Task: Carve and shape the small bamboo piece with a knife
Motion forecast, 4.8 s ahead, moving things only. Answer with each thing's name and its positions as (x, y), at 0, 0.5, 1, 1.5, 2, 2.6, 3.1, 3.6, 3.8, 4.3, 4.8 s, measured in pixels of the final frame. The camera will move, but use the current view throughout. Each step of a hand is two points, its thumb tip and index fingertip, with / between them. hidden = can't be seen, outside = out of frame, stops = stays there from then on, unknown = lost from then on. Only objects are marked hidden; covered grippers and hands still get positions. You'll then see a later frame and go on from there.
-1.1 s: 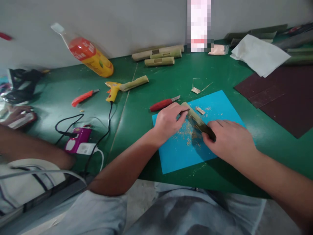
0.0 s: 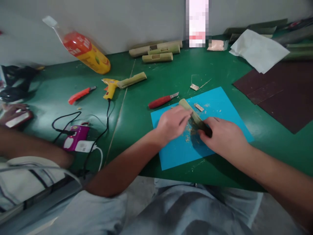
small dark carving blade: hidden hidden hidden (174, 106) (180, 114) hidden hidden hidden hidden (183, 118) (172, 106)
left hand: (190, 118)/(193, 116) (190, 117)/(192, 116) (192, 119)/(194, 118) (179, 105)/(182, 102) (191, 118)/(194, 116) (192, 121)/(193, 120) (193, 121)/(197, 120) (193, 121)/(196, 119) (194, 120)/(198, 121) (189, 117)/(193, 113) (177, 104)/(181, 101)

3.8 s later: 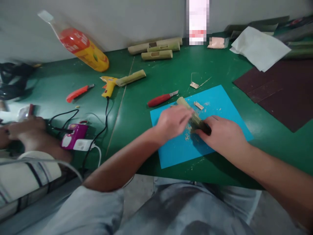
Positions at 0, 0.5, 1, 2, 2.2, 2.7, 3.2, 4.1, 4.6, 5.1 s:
green bamboo tube with a cut slot: (194, 116) (194, 117) (195, 117) (199, 113) (202, 111) (202, 114) (197, 121) (213, 103) (213, 96) (204, 98)
small dark carving blade: hidden (182, 117) (170, 105) (167, 103) (170, 107) (172, 110) (172, 111) (175, 107) (195, 129) (184, 121)
left hand: (193, 119)/(197, 119) (188, 116)/(192, 112) (176, 102)/(180, 100) (173, 103)/(175, 97) (176, 106)/(178, 101) (179, 109)/(181, 106) (180, 110)/(183, 107) (179, 109)/(179, 98) (205, 136)/(201, 133) (192, 124)/(189, 124)
right hand: (199, 129)/(205, 130) (199, 129)/(206, 130) (198, 129)/(206, 130) (212, 116)/(212, 113) (216, 113)/(213, 107) (211, 119)/(213, 113) (204, 127)/(203, 119) (210, 108)/(208, 100) (205, 109)/(211, 91) unknown

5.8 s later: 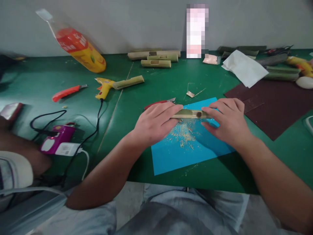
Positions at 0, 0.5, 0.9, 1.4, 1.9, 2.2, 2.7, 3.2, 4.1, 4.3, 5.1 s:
green bamboo tube with a cut slot: (188, 114) (208, 94) (223, 90) (219, 91) (224, 88) (211, 94) (193, 122) (196, 120) (196, 115) (197, 117) (194, 123)
small dark carving blade: (176, 121) (173, 116) (175, 118) (176, 118) (176, 119) (170, 116) (167, 110) (168, 110) (170, 111) stops
left hand: (178, 121)/(179, 121) (174, 121)/(178, 121) (177, 118)/(179, 119) (177, 118)/(180, 120) (177, 119)/(180, 120) (174, 115)/(175, 116) (172, 110)/(170, 108) (172, 111)/(170, 108) (177, 111)/(178, 108) stops
right hand: (203, 119)/(202, 112) (207, 114)/(208, 108) (211, 110)/(214, 102) (213, 108)/(215, 101) (214, 107)/(216, 101) (209, 114)/(210, 109) (203, 128)/(202, 126) (203, 126)/(203, 121) (205, 122)/(204, 119) (204, 125)/(205, 119) (198, 131)/(196, 123)

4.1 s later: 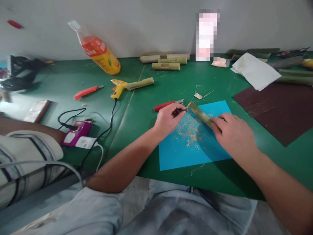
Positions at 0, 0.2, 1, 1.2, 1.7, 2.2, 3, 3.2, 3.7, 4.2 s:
green bamboo tube with a cut slot: (203, 117) (204, 119) (201, 125) stops
left hand: (184, 112)/(185, 109) (185, 113)/(186, 108) (184, 111)/(187, 108) (187, 114)/(190, 112) (186, 114)/(188, 114) (190, 118)/(193, 117) stops
right hand: (212, 124)/(211, 120) (210, 127)/(212, 121) (205, 133)/(203, 124) stops

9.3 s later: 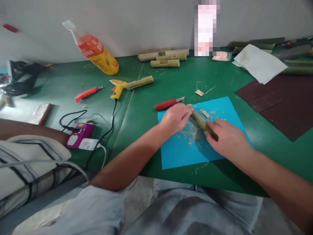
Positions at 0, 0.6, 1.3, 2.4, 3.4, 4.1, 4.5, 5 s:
small dark carving blade: (184, 116) (185, 116) (184, 114) hidden (179, 103) (179, 110) (179, 111) (181, 115)
left hand: (194, 117)/(196, 116) (194, 118)/(196, 116) (193, 116)/(196, 115) (191, 114)/(191, 115) (182, 98)/(180, 106) (186, 110)/(188, 108) (186, 110)/(189, 109) (188, 111)/(188, 114)

